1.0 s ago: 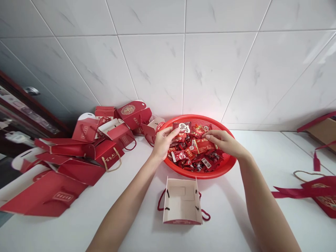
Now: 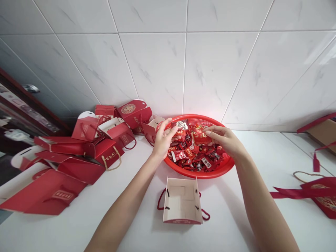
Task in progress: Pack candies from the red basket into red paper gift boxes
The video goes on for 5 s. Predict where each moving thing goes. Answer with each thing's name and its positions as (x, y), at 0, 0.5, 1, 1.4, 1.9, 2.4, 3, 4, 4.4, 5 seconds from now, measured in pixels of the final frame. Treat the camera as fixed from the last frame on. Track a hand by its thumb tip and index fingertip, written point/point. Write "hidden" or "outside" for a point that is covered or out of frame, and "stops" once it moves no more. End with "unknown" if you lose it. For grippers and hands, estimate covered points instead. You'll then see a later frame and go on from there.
dark red candy packet with white label: (181, 125) (185, 132) (186, 131) (187, 131) (188, 131) hidden hidden hidden hidden hidden
red and gold candy packet: (200, 132) (199, 129) (190, 133) (193, 131) (208, 124) (196, 130) (189, 127) stops
left hand: (179, 126)/(173, 120) (185, 131)/(183, 129) (187, 132)/(187, 131) (189, 135)/(187, 129) (187, 134)/(186, 128) (192, 138)/(192, 131) (187, 132)/(182, 134) stops
right hand: (204, 132)/(203, 133) (204, 131)/(205, 129) (195, 142)/(198, 143) (193, 136)/(199, 138) (209, 125)/(214, 128) (198, 131)/(203, 133) (212, 143)/(208, 143) (208, 149)/(205, 152) (211, 150)/(200, 153) (211, 148)/(197, 140)

